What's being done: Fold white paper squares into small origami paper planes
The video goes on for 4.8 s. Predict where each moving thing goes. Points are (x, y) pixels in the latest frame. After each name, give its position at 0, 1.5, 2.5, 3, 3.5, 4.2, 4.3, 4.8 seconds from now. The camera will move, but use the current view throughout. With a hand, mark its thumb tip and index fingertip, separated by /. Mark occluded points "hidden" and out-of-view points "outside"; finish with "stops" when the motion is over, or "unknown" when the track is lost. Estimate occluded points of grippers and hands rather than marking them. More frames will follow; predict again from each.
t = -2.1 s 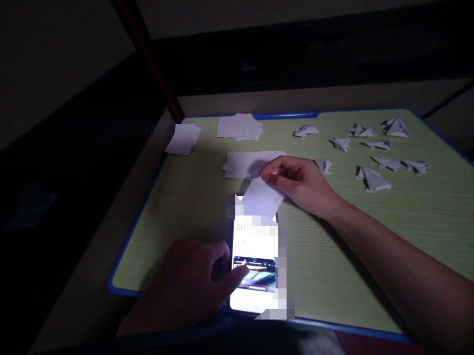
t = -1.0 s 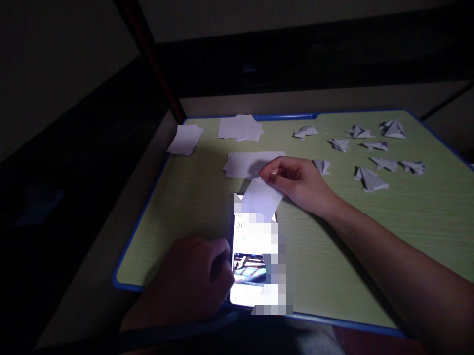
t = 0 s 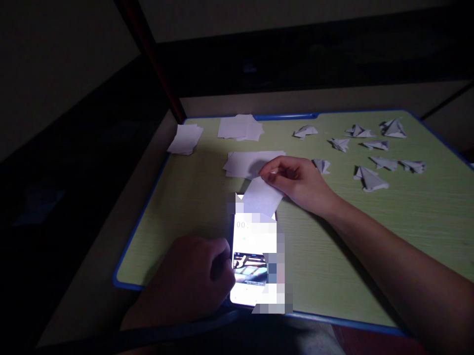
left hand: (224, 261)/(221, 274) (223, 263)/(218, 277) (240, 261)/(221, 277) (241, 261)/(221, 278) (241, 262)/(222, 277) (246, 265)/(221, 278) stops

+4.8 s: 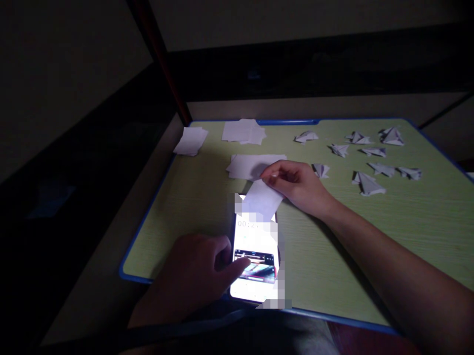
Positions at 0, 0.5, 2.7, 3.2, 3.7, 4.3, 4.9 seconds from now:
white paper sheet with folded corners: (263, 200) (263, 200) (260, 199) (260, 199) (262, 191) (261, 177) (267, 177)
right hand: (263, 181)/(262, 180) (264, 180)/(262, 180) (264, 180)/(263, 179) (264, 179)/(262, 178) (265, 172)/(264, 165) (268, 164)/(270, 171) (276, 158)/(279, 175)

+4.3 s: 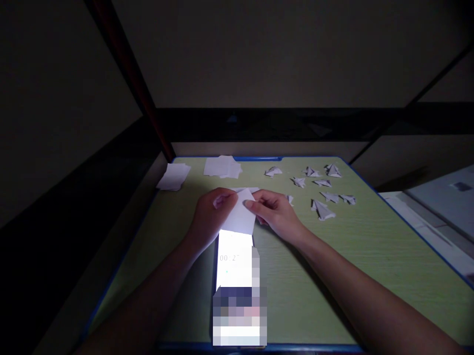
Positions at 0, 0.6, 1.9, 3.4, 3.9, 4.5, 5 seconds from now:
white paper sheet with folded corners: (240, 212) (245, 212) (245, 215) (246, 219) (246, 221) (247, 222) (244, 225)
left hand: (237, 197)/(236, 202) (240, 201)/(237, 207) (243, 204)/(247, 199) (240, 200)/(236, 207) (241, 201)/(239, 208) (240, 202)/(237, 210) (237, 201)/(232, 210)

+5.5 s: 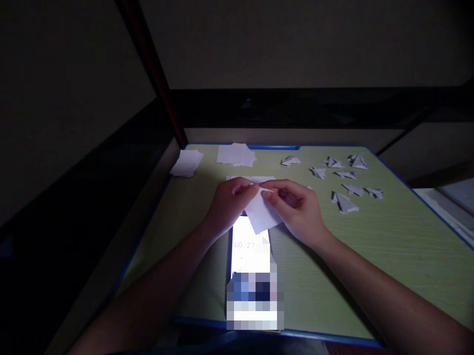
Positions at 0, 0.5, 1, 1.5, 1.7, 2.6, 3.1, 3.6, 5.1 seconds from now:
white paper sheet with folded corners: (261, 210) (263, 209) (264, 197) (267, 198) (267, 202) (263, 204) (261, 210) (254, 218) (253, 210)
left hand: (258, 189)/(254, 197) (260, 187)/(257, 197) (254, 188)/(254, 196) (257, 188)/(256, 193) (258, 190)/(256, 197) (258, 187)/(254, 191) (253, 186)/(249, 193) (254, 191)/(246, 198) (249, 185)/(244, 193)
right hand: (264, 195)/(260, 189) (265, 192)/(261, 188) (272, 183)/(268, 184) (269, 184)/(269, 187) (267, 186)/(267, 188) (266, 191)/(269, 197) (266, 192)/(269, 202) (263, 203)/(273, 215) (260, 195)/(262, 205)

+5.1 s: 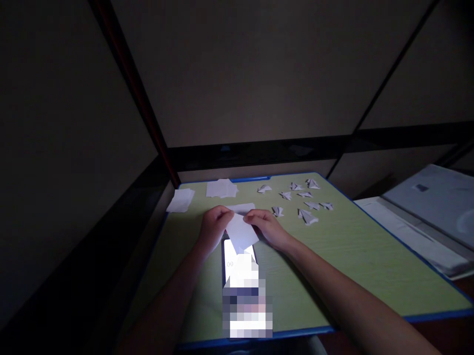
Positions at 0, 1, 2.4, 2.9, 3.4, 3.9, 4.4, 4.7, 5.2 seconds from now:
white paper sheet with folded corners: (241, 233) (245, 225) (241, 215) (239, 204) (247, 207) (243, 214) (239, 214) (240, 216) (241, 218)
left hand: (235, 212)/(232, 220) (237, 216)/(235, 222) (238, 210)/(232, 211) (244, 217)/(243, 219) (246, 220)/(243, 220) (243, 212)/(238, 212) (240, 209)/(234, 209) (239, 209)/(234, 209) (240, 210)/(239, 205)
right hand: (244, 219)/(247, 227) (246, 211)/(246, 213) (250, 215)/(255, 215) (247, 217)/(253, 220) (250, 212)/(254, 212) (246, 214)/(249, 212) (246, 214)/(253, 215) stops

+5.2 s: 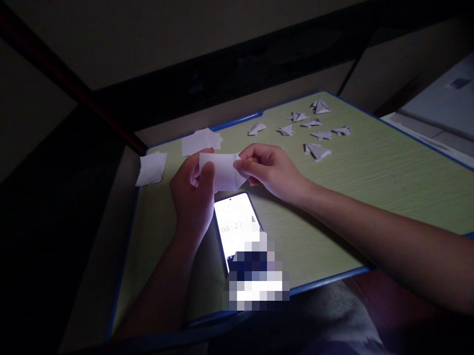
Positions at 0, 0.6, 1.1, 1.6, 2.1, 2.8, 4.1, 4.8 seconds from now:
white paper sheet with folded corners: (223, 173) (224, 173) (222, 173) (225, 173) (234, 173) (239, 171) (238, 181) (240, 179)
left hand: (218, 161)/(217, 155) (213, 158)/(217, 154) (198, 147)/(215, 158) (209, 156)/(218, 162) (235, 170)/(233, 165) (234, 165)/(237, 162) (244, 176)/(234, 168) (242, 178)/(234, 174)

